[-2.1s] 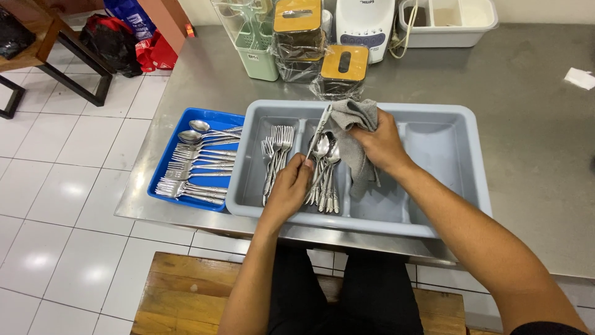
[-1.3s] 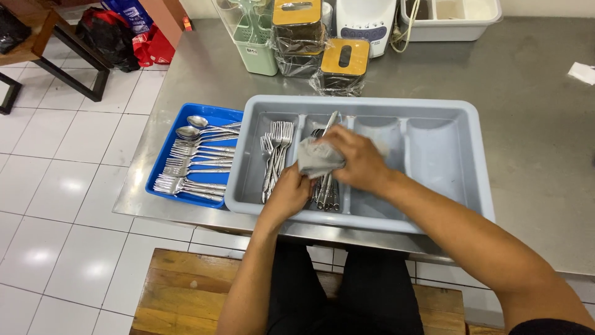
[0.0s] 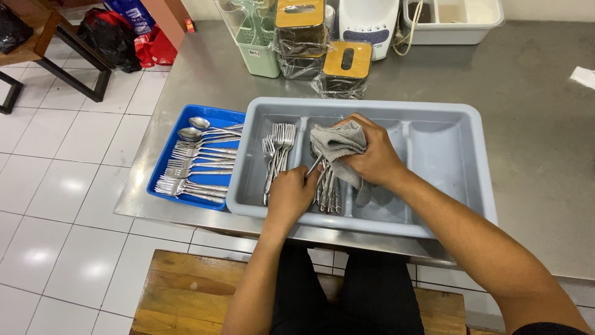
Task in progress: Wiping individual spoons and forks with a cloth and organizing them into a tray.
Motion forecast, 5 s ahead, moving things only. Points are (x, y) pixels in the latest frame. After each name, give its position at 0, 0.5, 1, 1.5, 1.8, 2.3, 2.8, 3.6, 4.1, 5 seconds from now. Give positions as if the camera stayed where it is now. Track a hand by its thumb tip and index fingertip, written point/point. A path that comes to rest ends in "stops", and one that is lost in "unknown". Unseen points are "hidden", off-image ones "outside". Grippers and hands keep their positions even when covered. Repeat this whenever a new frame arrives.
grey cloth: (341, 145) (346, 141) (328, 149) (336, 133) (315, 170) (316, 169) (321, 162) (341, 130) (340, 132) (321, 163)
left hand: (318, 172)/(309, 188) (325, 175)/(317, 186) (322, 177)/(319, 194) (321, 179)/(318, 196) (321, 183)/(315, 192) (318, 196)/(312, 198) (312, 184)/(310, 200) (318, 178)/(314, 198) (317, 180)/(316, 198) (315, 184)/(312, 199)
right hand: (340, 154)/(332, 134) (348, 149)/(338, 128) (332, 163)/(328, 139) (347, 140)/(340, 121) (323, 170)/(311, 156) (327, 172)/(315, 154) (333, 165)/(318, 149) (351, 141)/(343, 120) (348, 147)/(341, 121) (336, 169)/(318, 149)

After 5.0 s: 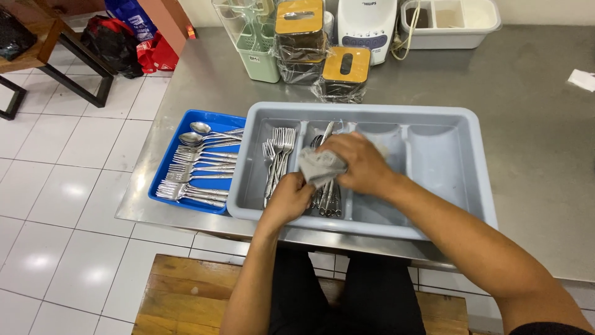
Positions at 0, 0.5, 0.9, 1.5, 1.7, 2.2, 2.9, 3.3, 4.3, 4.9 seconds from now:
grey cloth: (322, 166) (320, 168) (327, 152) (324, 159) (326, 154) (317, 175) (328, 152) (354, 136) (344, 151) (319, 160)
steel fork: (318, 156) (318, 157) (315, 167) (317, 162) (315, 168) (319, 159) (317, 171) (323, 162) (280, 142) (315, 167)
left hand: (315, 187)/(313, 202) (314, 185)/(313, 202) (318, 180)/(316, 198) (318, 183)/(316, 201) (319, 181)/(317, 200) (319, 199)/(310, 203) (320, 185)/(314, 200) (323, 179)/(325, 189) (282, 149)/(297, 157) (312, 178)/(322, 180)
right hand: (336, 171)/(318, 152) (337, 174)/(316, 153) (339, 165)/(326, 143) (335, 167)/(323, 149) (338, 165)/(325, 144) (333, 181)/(314, 162) (339, 166)/(327, 141) (352, 144)/(343, 121) (346, 154)/(335, 135) (337, 165)/(321, 146)

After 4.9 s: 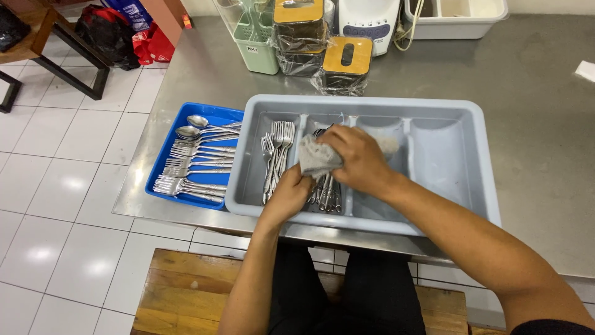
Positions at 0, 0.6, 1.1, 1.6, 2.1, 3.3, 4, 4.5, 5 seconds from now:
grey cloth: (319, 155) (330, 139) (329, 145) (320, 157) (322, 153) (337, 136) (327, 153) (329, 145) (334, 137)
right hand: (337, 160)/(321, 141) (345, 153)/(335, 127) (345, 158)/(332, 134) (338, 167)/(322, 145) (339, 163)/(323, 142) (351, 151)/(341, 125) (342, 163)/(326, 140) (347, 154)/(330, 133) (350, 147)/(335, 124)

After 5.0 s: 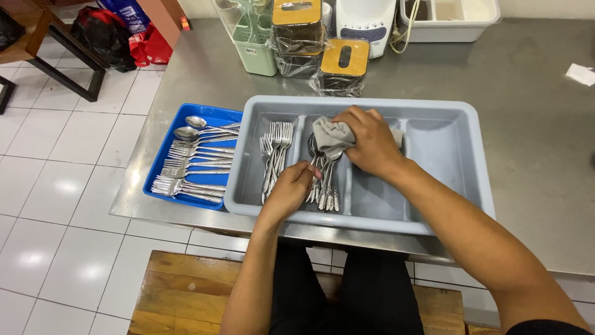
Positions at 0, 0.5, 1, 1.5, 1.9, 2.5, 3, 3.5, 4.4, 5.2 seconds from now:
grey cloth: (333, 136) (337, 130) (337, 131) (334, 134) (331, 135) (334, 132) (334, 136) (358, 116) (362, 116) (339, 133)
right hand: (349, 145)/(335, 123) (350, 145)/(338, 119) (351, 144)/(338, 118) (350, 148)/(338, 123) (349, 148)/(334, 124) (349, 146)/(338, 121) (352, 149)/(337, 123) (362, 129)/(359, 105) (360, 119)/(360, 100) (345, 148)/(336, 121)

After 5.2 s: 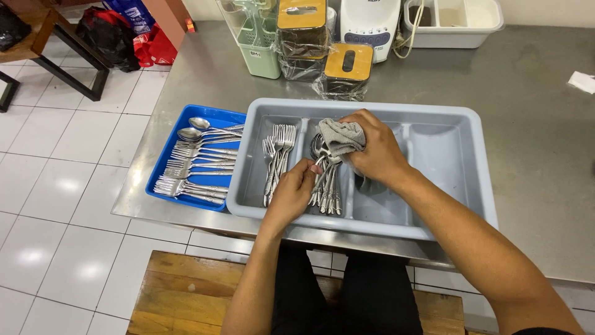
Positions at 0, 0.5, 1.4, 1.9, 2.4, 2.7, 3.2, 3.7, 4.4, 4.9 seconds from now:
grey cloth: (341, 137) (335, 141) (335, 141) (337, 140) (339, 137) (330, 150) (334, 141) (338, 138) (329, 156) (332, 148)
right hand: (347, 152)/(338, 125) (343, 158)/(336, 131) (342, 156)/(334, 133) (346, 156)/(337, 130) (346, 152)/(339, 128) (338, 161)/(328, 140) (340, 158)/(333, 133) (341, 153)/(335, 129) (336, 164)/(327, 142) (339, 160)/(328, 140)

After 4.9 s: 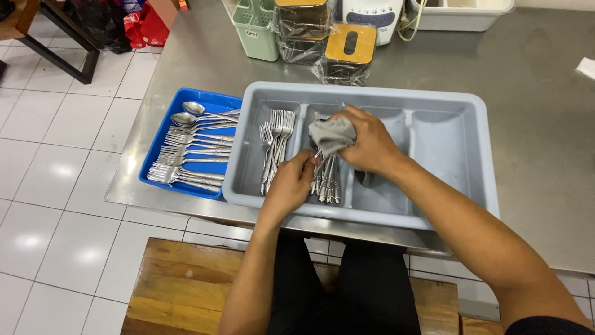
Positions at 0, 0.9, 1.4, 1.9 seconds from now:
grey cloth: (332, 136) (336, 131) (338, 128) (324, 145)

